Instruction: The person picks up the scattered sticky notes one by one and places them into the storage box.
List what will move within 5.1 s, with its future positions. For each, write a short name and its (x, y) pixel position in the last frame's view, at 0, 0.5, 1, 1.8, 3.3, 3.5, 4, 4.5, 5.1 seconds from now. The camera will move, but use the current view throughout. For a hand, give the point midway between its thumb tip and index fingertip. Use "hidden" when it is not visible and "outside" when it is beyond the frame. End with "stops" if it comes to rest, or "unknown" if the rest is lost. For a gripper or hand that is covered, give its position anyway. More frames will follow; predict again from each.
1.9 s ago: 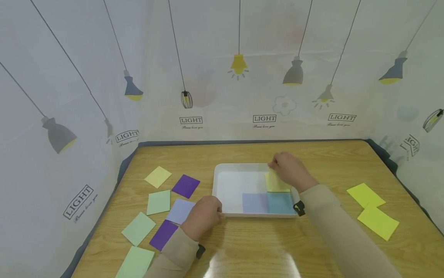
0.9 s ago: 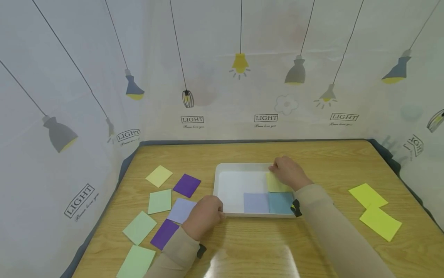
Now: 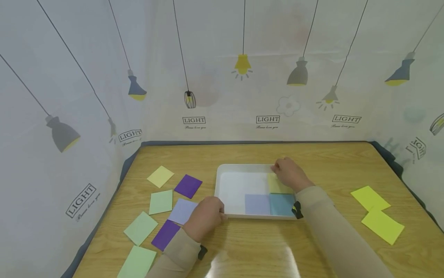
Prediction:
right hand: (272, 167) (272, 168) (274, 169) (280, 170) (302, 180) (306, 182) (314, 186) (323, 188) (338, 192)

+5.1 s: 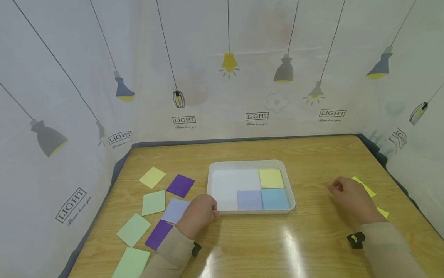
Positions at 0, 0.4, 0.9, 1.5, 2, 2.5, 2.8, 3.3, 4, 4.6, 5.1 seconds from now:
bright yellow sticky note: (379, 213) (379, 213) (379, 213) (379, 213) (368, 215) (369, 215) (369, 215) (363, 211) (344, 196) (324, 187) (310, 180)
right hand: (325, 185) (334, 186) (343, 189) (357, 195) (360, 198) (360, 198) (359, 199) (359, 192) (340, 180) (320, 172) (307, 166)

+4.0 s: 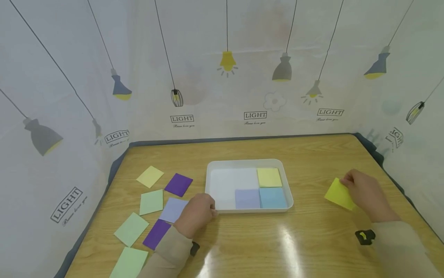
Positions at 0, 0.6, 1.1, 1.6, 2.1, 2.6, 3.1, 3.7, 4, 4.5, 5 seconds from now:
bright yellow sticky note: (343, 195) (323, 185) (309, 179) (297, 172) (278, 172) (268, 172) (257, 174) (247, 177) stops
right hand: (338, 179) (318, 171) (305, 165) (291, 160) (274, 160) (262, 162) (250, 164) (241, 167) stops

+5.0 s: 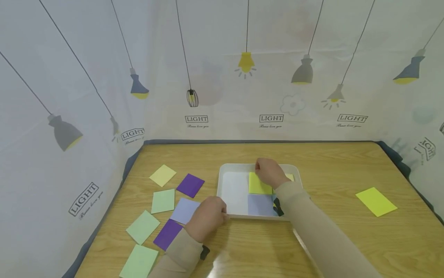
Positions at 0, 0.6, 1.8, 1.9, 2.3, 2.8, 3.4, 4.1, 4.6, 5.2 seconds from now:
right hand: (255, 169) (259, 169) (279, 171) (281, 172) (290, 173) (307, 175) (327, 181) (353, 189) (366, 191) (371, 191)

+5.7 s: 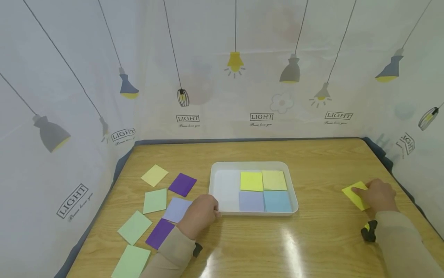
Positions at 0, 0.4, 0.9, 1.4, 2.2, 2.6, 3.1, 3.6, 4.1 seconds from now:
bright yellow sticky note: (360, 195) (358, 196) (352, 194) (336, 183) (315, 179) (303, 176) (291, 177) (278, 176) (262, 177)
right hand: (355, 186) (354, 183) (349, 178) (333, 171) (311, 166) (300, 164) (287, 166) (275, 166) (258, 167)

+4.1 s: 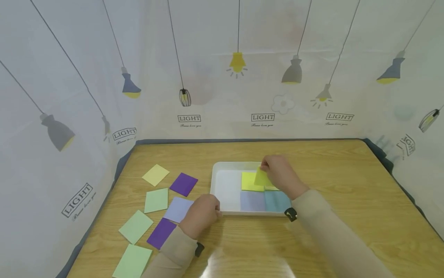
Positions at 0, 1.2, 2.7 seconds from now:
bright yellow sticky note: (264, 177) (254, 180) (252, 181)
right hand: (260, 167) (246, 168) (242, 188)

